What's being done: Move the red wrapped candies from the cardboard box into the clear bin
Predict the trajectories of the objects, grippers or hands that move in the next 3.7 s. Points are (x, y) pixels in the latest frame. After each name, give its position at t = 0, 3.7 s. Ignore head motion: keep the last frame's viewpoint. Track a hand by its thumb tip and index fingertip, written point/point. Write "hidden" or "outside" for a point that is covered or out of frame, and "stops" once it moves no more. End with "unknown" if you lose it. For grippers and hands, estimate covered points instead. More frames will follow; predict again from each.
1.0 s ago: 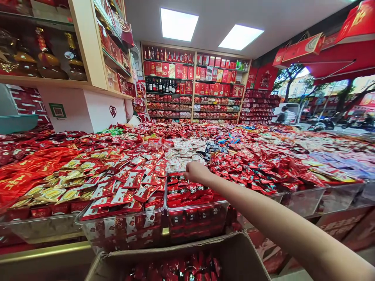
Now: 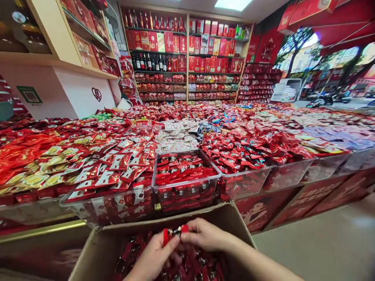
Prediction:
left hand: (182, 235)/(184, 245) (174, 228)/(177, 235)
right hand: (181, 247)/(186, 252) (178, 230)/(180, 247)

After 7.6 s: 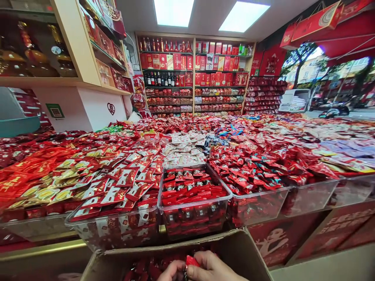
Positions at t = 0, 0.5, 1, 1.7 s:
red wrapped candy: (190, 266) (189, 258) (188, 249) (184, 249)

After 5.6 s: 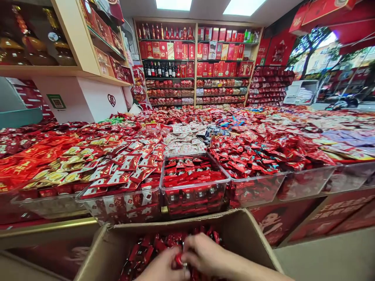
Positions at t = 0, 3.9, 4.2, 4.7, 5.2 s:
red wrapped candy: (181, 262) (185, 234) (188, 234) (186, 231) (182, 232)
left hand: (194, 259)/(193, 255) (184, 233)/(183, 237) (182, 228)/(184, 234) (178, 224)/(183, 221) (185, 234)/(180, 216)
right hand: (184, 258)/(186, 260) (185, 242)/(189, 238) (193, 218)/(194, 229) (199, 241)/(192, 237) (191, 238)/(197, 235)

